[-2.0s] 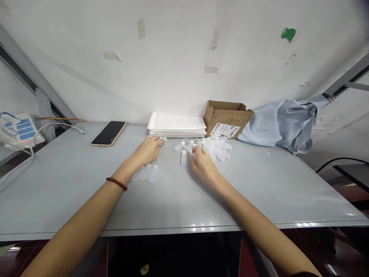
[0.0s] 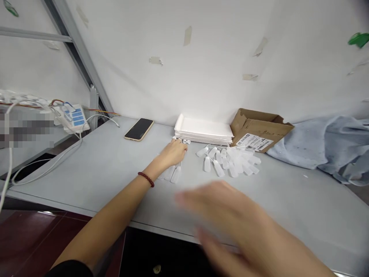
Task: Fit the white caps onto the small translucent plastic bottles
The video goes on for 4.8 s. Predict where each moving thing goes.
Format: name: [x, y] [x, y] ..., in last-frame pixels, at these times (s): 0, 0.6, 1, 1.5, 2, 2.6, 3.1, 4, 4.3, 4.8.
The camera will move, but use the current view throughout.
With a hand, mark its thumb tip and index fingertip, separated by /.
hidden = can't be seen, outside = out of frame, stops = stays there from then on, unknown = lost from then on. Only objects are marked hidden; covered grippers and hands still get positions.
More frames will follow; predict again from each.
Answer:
small translucent plastic bottle: [176, 175] [175, 174] [190, 169] [208, 163] [210, 163] stops
white bottle cap: hidden [185, 145] [188, 140] [203, 156] [207, 158] [205, 162] [206, 159] [206, 161] stops
left hand: [184, 149]/[186, 152] [184, 149]/[186, 152] [190, 144]/[191, 146] [207, 157]/[206, 156] [210, 159]/[206, 161] [207, 163]/[209, 163] [210, 159]/[202, 164] [208, 159]/[202, 167] [207, 161]/[206, 165] [206, 161]/[206, 166]
right hand: [198, 223]/[190, 211] [169, 185]/[177, 167] [186, 177]/[189, 160] [206, 170]/[205, 153] [212, 167]/[202, 156] [205, 167]/[208, 163] stops

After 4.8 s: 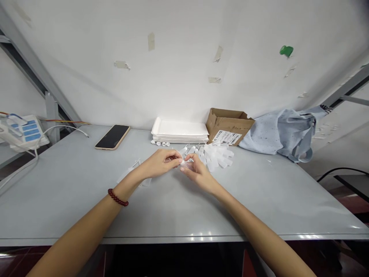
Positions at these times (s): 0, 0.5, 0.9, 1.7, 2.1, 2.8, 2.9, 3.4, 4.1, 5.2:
small translucent plastic bottle: [187, 164] [188, 166] [188, 169] [198, 159] [199, 156] hidden hidden hidden hidden hidden
small translucent plastic bottle: [146, 182] [146, 182] [146, 182] [146, 182] [146, 182] [146, 177] [148, 177] [178, 161] [186, 157] [186, 164]
white bottle cap: [183, 162] [183, 165] [184, 166] [197, 153] [196, 151] hidden hidden hidden hidden hidden
white bottle cap: [153, 142] [153, 142] [153, 142] [153, 142] [153, 143] [148, 148] [149, 147] [166, 142] [181, 154] [185, 161]
left hand: [182, 161]/[183, 166] [184, 163]/[181, 173] [185, 165]/[181, 174] [154, 146]/[158, 144] [148, 146]/[155, 143] [147, 149]/[151, 147] [149, 149]/[153, 147] [169, 143]/[167, 139] [182, 154]/[180, 152] [186, 161]/[181, 167]
right hand: [182, 168]/[185, 163] [181, 168]/[185, 163] [185, 163]/[184, 170] [198, 157]/[199, 154] [192, 156]/[204, 153] [139, 189]/[150, 169] [142, 188]/[151, 169] [177, 169]/[179, 152] [182, 158]/[178, 156] [183, 168]/[182, 160]

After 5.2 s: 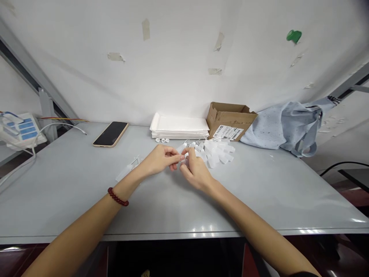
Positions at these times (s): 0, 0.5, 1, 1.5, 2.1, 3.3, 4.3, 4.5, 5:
small translucent plastic bottle: [186, 160] [189, 164] [186, 157] [188, 157] [188, 157] [189, 163] [201, 150] hidden hidden
left hand: [186, 157]/[181, 164] [184, 161]/[185, 158] [185, 151]/[178, 164] [185, 159]/[185, 163] [186, 159]/[180, 167] [186, 162]/[179, 171] [153, 141]/[159, 138] [153, 143]/[162, 141] [153, 145]/[162, 143]
right hand: [182, 164]/[182, 156] [186, 158]/[185, 157] [185, 160]/[184, 156] [189, 159]/[187, 153] [187, 158]/[186, 156] [188, 144]/[184, 160] [199, 148]/[197, 147] [199, 148]/[198, 148] [144, 174]/[152, 163]

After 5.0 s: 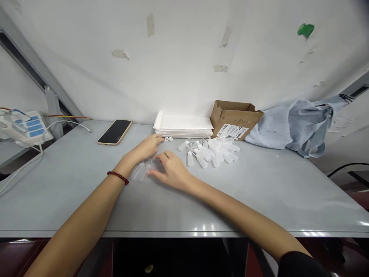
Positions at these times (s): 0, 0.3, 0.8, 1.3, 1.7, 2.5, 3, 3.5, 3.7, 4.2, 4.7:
small translucent plastic bottle: [145, 172] [145, 173] [169, 165] [191, 157] [192, 155] [193, 159] stops
white bottle cap: [161, 140] [156, 144] [152, 145] [177, 152] [189, 154] [192, 157] [191, 157] stops
left hand: [156, 143]/[165, 141] [155, 144]/[160, 144] [153, 145]/[158, 144] [178, 153]/[176, 152] [190, 157]/[188, 155] [191, 157]/[189, 157] [191, 157]/[189, 157] [190, 154]/[188, 155] [191, 155]/[188, 155] [190, 158]/[190, 158] [190, 159]/[192, 156]
right hand: [147, 173]/[155, 161] [133, 185]/[148, 165] [166, 175]/[166, 157] [194, 165]/[188, 149] [190, 156]/[189, 150] [193, 153]/[190, 161] [194, 156]/[190, 160] [191, 157]/[189, 158] stops

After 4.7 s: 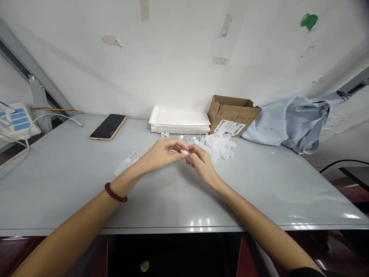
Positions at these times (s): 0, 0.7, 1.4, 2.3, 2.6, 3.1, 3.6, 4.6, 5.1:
white bottle cap: [184, 153] [185, 154] [185, 153] [186, 152] [186, 152] [187, 155] [185, 157] [186, 160] [187, 161]
left hand: [187, 155]/[188, 152] [186, 156]/[189, 153] [186, 152]/[185, 157] [188, 150]/[178, 161] [188, 153]/[180, 162] [187, 157]/[187, 163] [187, 158]/[179, 165] [188, 161]/[183, 167] [190, 161]/[179, 170]
right hand: [189, 155]/[185, 155] [188, 156]/[186, 152] [184, 160]/[186, 150] [185, 159]/[187, 147] [185, 161]/[185, 148] [187, 163]/[184, 149] [182, 165]/[181, 150] [184, 173]/[180, 160] [185, 173]/[179, 159]

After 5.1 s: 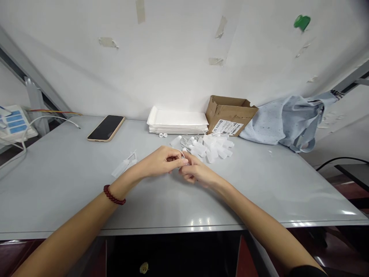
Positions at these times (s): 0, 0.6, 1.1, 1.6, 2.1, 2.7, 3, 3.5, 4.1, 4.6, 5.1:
small translucent plastic bottle: [187, 163] [191, 149] [207, 140] [197, 147] hidden hidden hidden hidden hidden hidden hidden
small translucent plastic bottle: hidden hidden [132, 169] [132, 169] [132, 169] [134, 172] [136, 168] [137, 165] [167, 154] [189, 150] [185, 157]
white bottle cap: [185, 161] [184, 147] hidden hidden hidden hidden hidden hidden hidden hidden hidden
white bottle cap: [161, 135] [161, 135] [161, 135] [159, 135] [150, 136] [149, 137] [150, 137] [149, 137] [153, 132] [167, 174] [165, 173]
left hand: [188, 161]/[177, 170] [183, 150]/[179, 158] [155, 136]/[160, 134] [155, 139]/[161, 138] [151, 140]/[154, 138] [150, 140]/[153, 139] [150, 140]/[153, 140] [150, 140]/[153, 140] [157, 135]/[157, 139] [174, 149]/[171, 152] [165, 177]/[165, 177]
right hand: [183, 173]/[176, 160] [189, 159]/[185, 146] [208, 142]/[208, 135] [192, 147]/[194, 142] [121, 188]/[134, 162] [122, 182]/[137, 165] [128, 178]/[137, 164] [136, 169]/[138, 165] [168, 157]/[165, 156] [185, 151]/[184, 151] [180, 160]/[181, 163]

